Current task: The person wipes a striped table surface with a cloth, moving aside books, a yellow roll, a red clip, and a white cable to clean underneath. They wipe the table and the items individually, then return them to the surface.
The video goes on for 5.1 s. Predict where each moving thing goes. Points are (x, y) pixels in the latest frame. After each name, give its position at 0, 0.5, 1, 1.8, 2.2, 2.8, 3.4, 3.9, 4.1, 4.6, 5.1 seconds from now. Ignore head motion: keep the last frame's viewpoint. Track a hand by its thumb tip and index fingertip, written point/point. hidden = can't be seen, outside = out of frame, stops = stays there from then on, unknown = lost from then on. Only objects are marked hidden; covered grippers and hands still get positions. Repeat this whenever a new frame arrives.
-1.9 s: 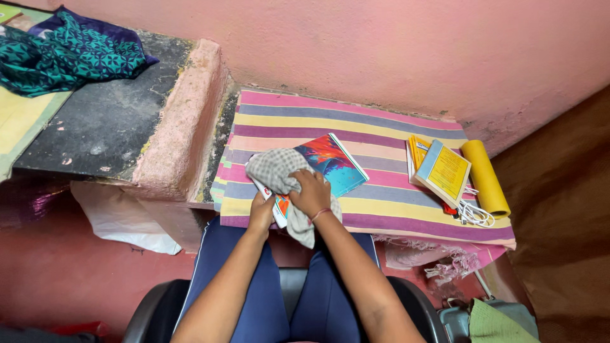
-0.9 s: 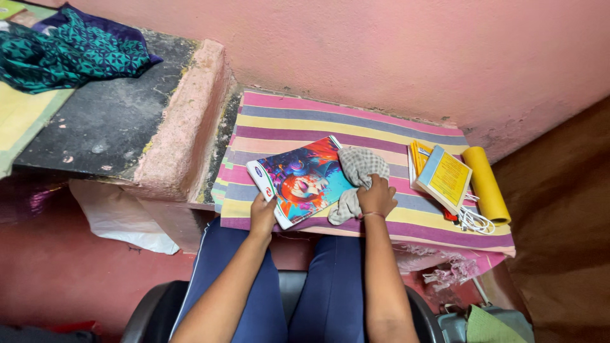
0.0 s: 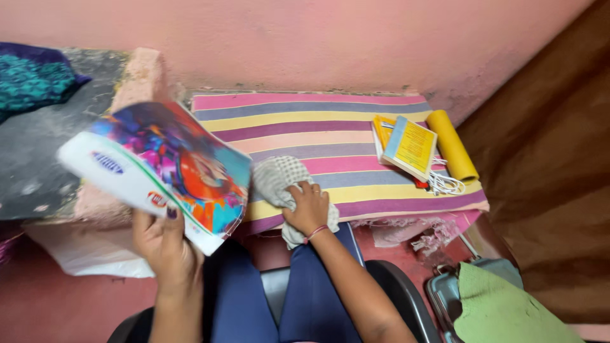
colorful notebook with woman's portrait: (167, 171) (366, 111) (373, 161) (373, 157) (373, 157) (373, 157) (373, 157) (370, 168) (337, 176) (259, 160) (269, 168)
grey checkered cloth: (283, 183) (275, 184) (273, 174) (254, 92) (157, 126) (208, 187) (241, 253) (225, 250) (276, 277) (247, 201) (206, 177)
left hand: (177, 208)/(165, 188) (349, 168)/(362, 153) (333, 199)/(334, 181) (208, 160)/(211, 159) (180, 161)/(179, 158) (180, 165)/(184, 160) (221, 164)/(216, 164) (336, 226)/(340, 196) (296, 206)/(293, 190) (202, 196)/(201, 189) (225, 212)/(211, 193)
right hand: (286, 210)/(286, 191) (278, 210)/(286, 191) (289, 197)/(288, 176) (264, 110)/(269, 97) (197, 156)/(179, 138) (259, 211)/(240, 187) (260, 268)/(237, 261) (256, 266)/(242, 252) (263, 273)/(243, 264) (280, 190)/(267, 173) (237, 194)/(221, 177)

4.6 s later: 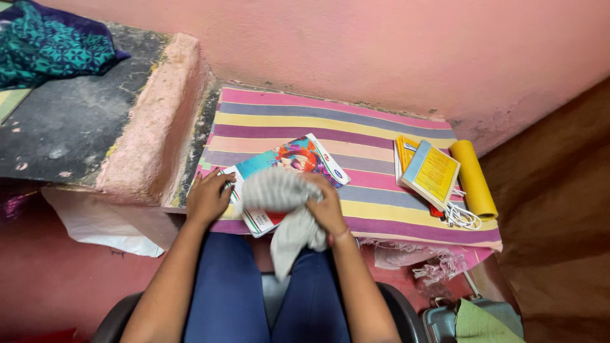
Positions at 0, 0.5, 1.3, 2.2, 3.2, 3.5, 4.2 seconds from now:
colorful notebook with woman's portrait: (291, 164) (300, 174) (276, 154) (262, 184) (229, 148) stops
grey checkered cloth: (284, 205) (245, 172) (432, 160) (322, 174) (322, 193) stops
yellow book with blue spine: (431, 173) (431, 173) (431, 173) (431, 173) (431, 173) (445, 188) (320, 163)
left hand: (231, 187)/(232, 180) (251, 208)/(242, 187) (221, 183)/(227, 183) (233, 202)/(231, 195) (255, 203)/(234, 177) (253, 204)/(235, 180) (266, 206)/(277, 191)
right hand: (309, 199)/(300, 180) (264, 193)/(253, 174) (409, 177)/(441, 172) (330, 178)/(328, 160) (362, 167)/(388, 152) (417, 183)/(426, 175) (318, 206)/(317, 194)

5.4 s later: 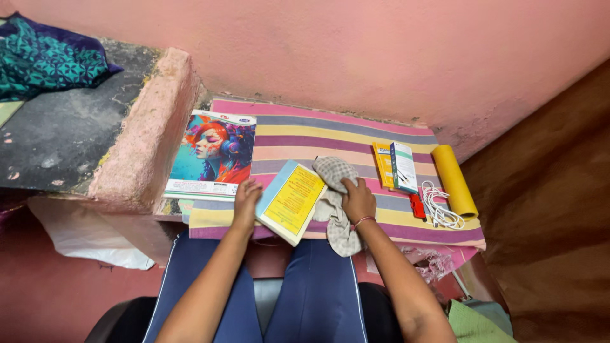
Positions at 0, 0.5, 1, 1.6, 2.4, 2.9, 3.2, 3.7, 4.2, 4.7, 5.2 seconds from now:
grey checkered cloth: (335, 195) (291, 191) (350, 208) (288, 202) (302, 180) (311, 174) (321, 176) (326, 193) (296, 160) (335, 175) (379, 183)
yellow book with blue spine: (292, 201) (293, 207) (290, 199) (285, 170) (287, 169) (284, 179) (286, 178) (288, 178) (279, 183) (288, 177) (291, 173)
left hand: (258, 188)/(258, 181) (264, 188)/(260, 178) (269, 192)/(267, 179) (271, 201)/(271, 184) (269, 191)/(264, 172) (271, 192)/(268, 175) (272, 192)/(269, 176) (273, 195)/(268, 180) (274, 198)/(266, 176) (292, 221)/(285, 195) (261, 192)/(262, 185)
right hand: (346, 196)/(343, 180) (307, 207)/(288, 197) (351, 189)/(345, 185) (283, 177)/(292, 173) (285, 190)/(285, 170) (306, 188)/(304, 163) (315, 193)/(314, 167) (313, 200)/(330, 172) (278, 169)/(278, 151) (329, 175)/(347, 155) (372, 187)/(408, 178)

